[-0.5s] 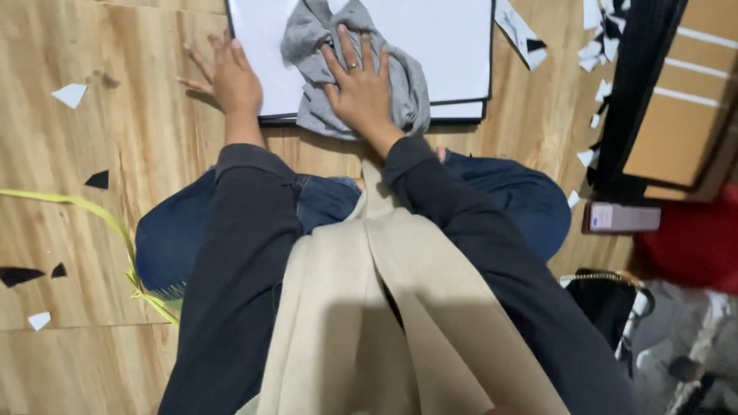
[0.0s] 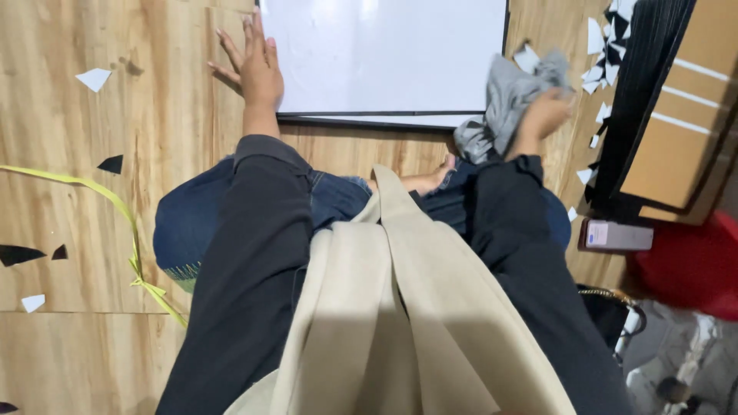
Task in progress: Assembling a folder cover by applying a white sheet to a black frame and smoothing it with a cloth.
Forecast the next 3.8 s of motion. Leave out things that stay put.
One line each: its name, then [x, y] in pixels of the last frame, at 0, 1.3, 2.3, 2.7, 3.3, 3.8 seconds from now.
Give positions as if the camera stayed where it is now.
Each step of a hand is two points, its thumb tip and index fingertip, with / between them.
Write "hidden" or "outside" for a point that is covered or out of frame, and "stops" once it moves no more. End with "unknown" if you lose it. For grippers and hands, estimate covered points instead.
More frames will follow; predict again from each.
grey cloth: [513, 101] [295, 71] [460, 59] [353, 84] [523, 104] [531, 119]
left hand: [270, 37]/[255, 13] [226, 48]/[218, 30] [245, 52]/[230, 34] [268, 43]/[259, 28] [268, 39]/[262, 22] [269, 36]/[258, 16]
right hand: [562, 89]/[569, 93] [274, 66]/[250, 38] [479, 25]/outside [321, 86]/[325, 47] [528, 89]/[581, 63] [590, 97]/[649, 68]

